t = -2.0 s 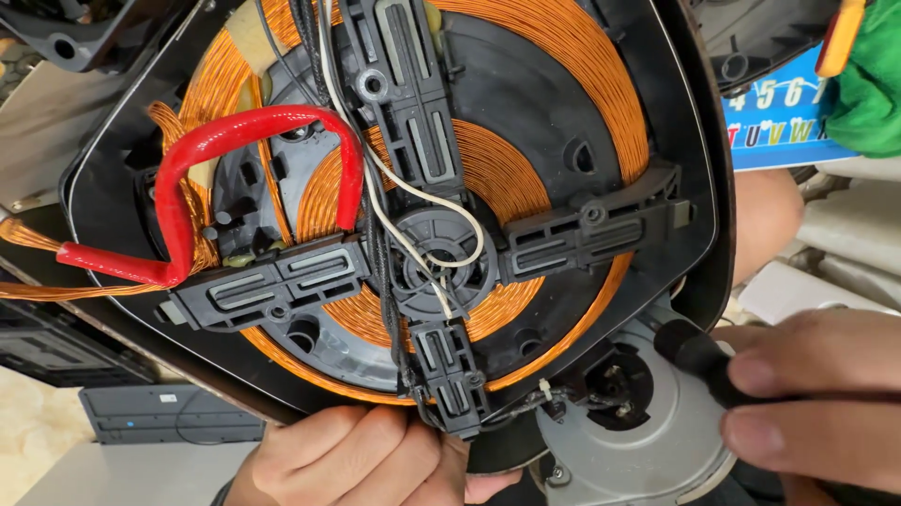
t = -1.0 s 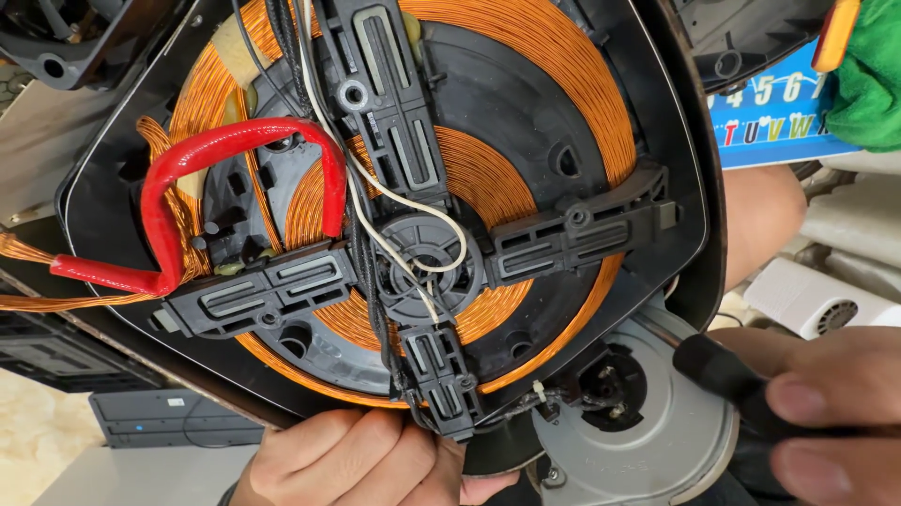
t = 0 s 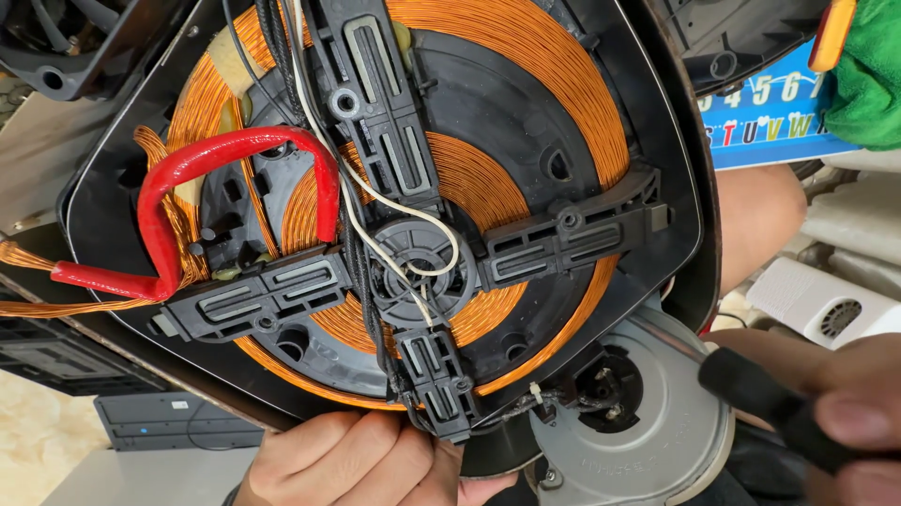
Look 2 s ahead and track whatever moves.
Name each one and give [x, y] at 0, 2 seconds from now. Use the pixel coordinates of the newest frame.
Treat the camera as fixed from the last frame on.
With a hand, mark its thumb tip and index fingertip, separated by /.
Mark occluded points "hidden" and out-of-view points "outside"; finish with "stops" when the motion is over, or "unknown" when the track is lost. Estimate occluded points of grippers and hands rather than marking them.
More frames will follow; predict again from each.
black-handled screwdriver: [753, 394] [686, 360]
right hand: [829, 412]/[734, 412] [735, 474]/[731, 416]

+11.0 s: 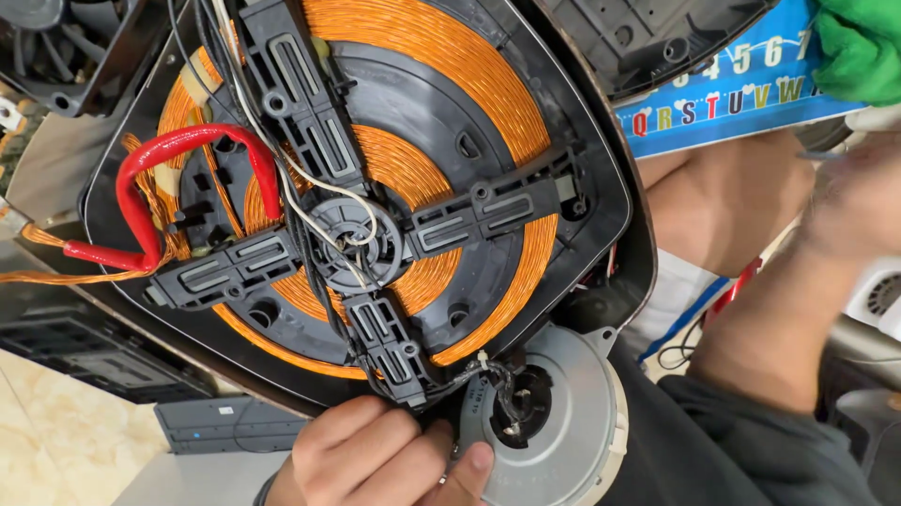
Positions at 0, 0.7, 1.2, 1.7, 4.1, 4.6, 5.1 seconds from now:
opened rice cooker with copper coil: [359, 218] [339, 235] [367, 240] [380, 244] [401, 199] [384, 243] [374, 256]
black-handled screwdriver: [852, 157] [779, 123] hidden hidden hidden [672, 401] [640, 422]
round gray metal cord reel: [542, 419] [529, 416] [549, 409] [543, 405] [512, 385] [473, 432] [459, 455]
left hand: [477, 429]/[448, 448] [470, 435]/[447, 433] [479, 436]/[455, 427] [467, 434]/[455, 427] [479, 441]/[468, 413] [432, 430]/[381, 428] [429, 434]/[377, 447]
right hand: [888, 84]/[888, 29] [706, 99]/[746, 58] [672, 347]/[575, 293] [692, 354]/[586, 283] unknown

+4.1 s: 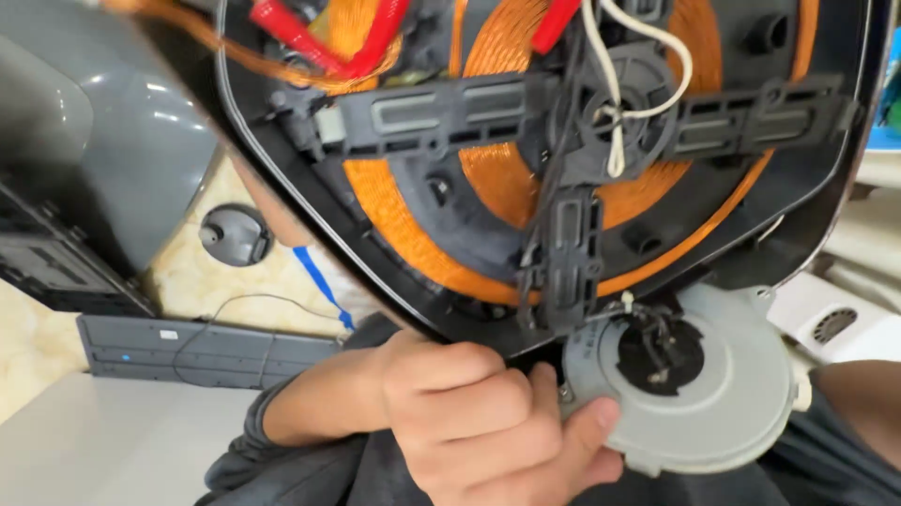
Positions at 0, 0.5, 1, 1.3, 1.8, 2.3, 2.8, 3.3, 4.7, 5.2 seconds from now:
opened rice cooker with copper coil: [563, 112] [574, 156] [561, 171] [575, 177] [584, 179] [587, 163] [600, 161] [596, 163] [597, 167] [580, 175]
black-handled screwdriver: hidden [754, 410] [747, 430] [747, 452] [700, 414] [697, 398] [698, 453] [695, 461] [748, 472] [750, 458]
round gray metal cord reel: [683, 372] [649, 426] [613, 452] [626, 463] [648, 466] [653, 460] [666, 462] [681, 456] [696, 486] [682, 499]
left hand: [618, 435]/[607, 398] [532, 412]/[482, 403] [518, 416]/[469, 426] [524, 426]/[473, 434] [537, 429]/[480, 442] [544, 425]/[486, 437] [547, 425]/[487, 435] [549, 428]/[487, 437] [554, 435]/[492, 454] [544, 445]/[483, 464]

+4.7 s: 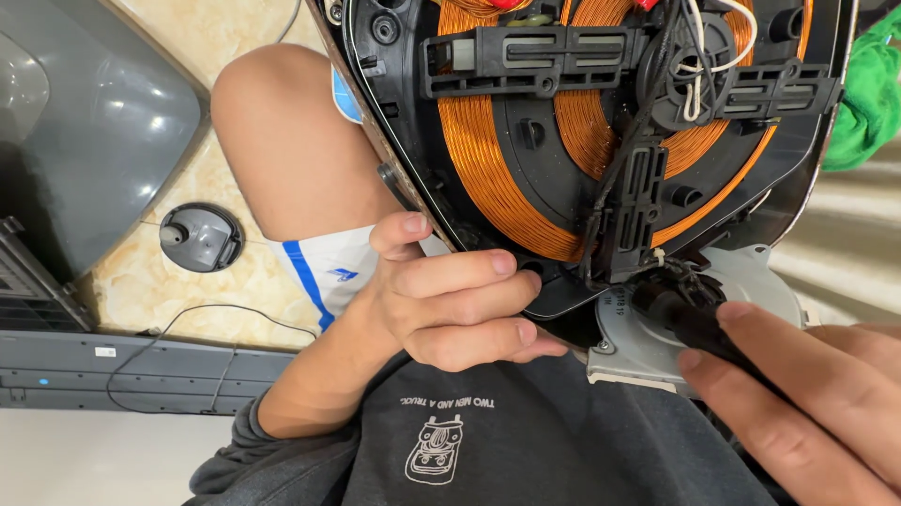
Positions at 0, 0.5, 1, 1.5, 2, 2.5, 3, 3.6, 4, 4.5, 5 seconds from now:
opened rice cooker with copper coil: [612, 87] [606, 84] [592, 81] [597, 81] [599, 80] [593, 76] [599, 78] [596, 78] [598, 77] [603, 77] [600, 86]
black-handled screwdriver: [707, 333] [706, 325] [710, 322] [707, 319] [699, 320] [701, 315] [685, 310] [683, 311] [726, 328] [731, 327] [713, 331]
right hand: [710, 401]/[687, 370] [721, 395]/[689, 354] [719, 397]/[690, 358] [718, 387]/[693, 358] [684, 371]/[712, 298] [693, 378]/[674, 343] [705, 398]/[687, 342] [667, 382]/[712, 302] [676, 377]/[693, 325] [713, 381]/[696, 337] [713, 381]/[709, 388]

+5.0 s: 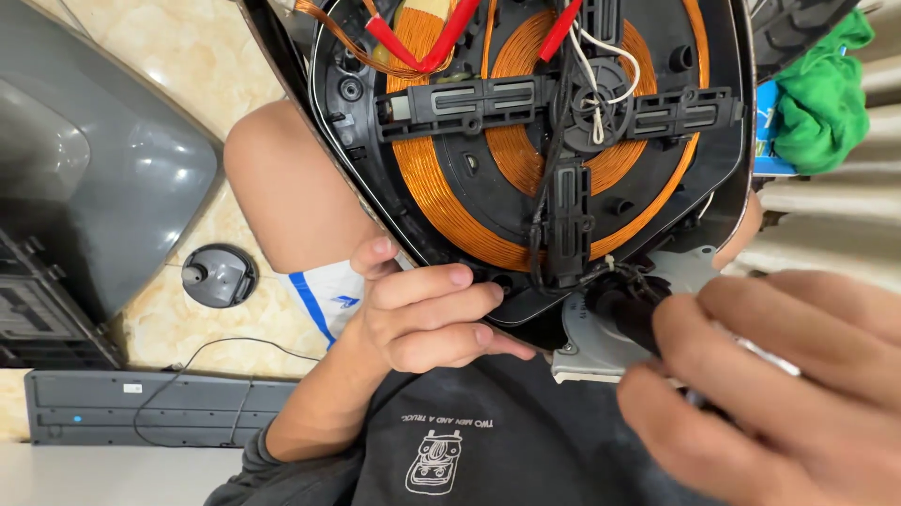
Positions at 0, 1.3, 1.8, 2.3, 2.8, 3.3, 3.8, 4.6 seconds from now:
opened rice cooker with copper coil: [542, 119] [543, 121] [539, 121] [535, 120] [537, 119] [546, 111] [579, 111] [568, 118]
black-handled screwdriver: [645, 326] [666, 337] [687, 350] [662, 344] [664, 354] hidden hidden hidden
round gray metal cord reel: [631, 316] [637, 318] [636, 318] [627, 317] [633, 319] [651, 321] [685, 313] [672, 330]
left hand: [532, 335]/[477, 328] [530, 340]/[474, 333] [529, 338]/[473, 331] [526, 336]/[473, 329] [526, 336]/[474, 333] [532, 337]/[481, 332] [514, 330]/[470, 234] [458, 274]/[397, 198]
right hand: [648, 371]/[641, 377] [617, 403]/[626, 308] [622, 378]/[622, 309] [644, 392]/[624, 351] [654, 417]/[657, 396] unknown

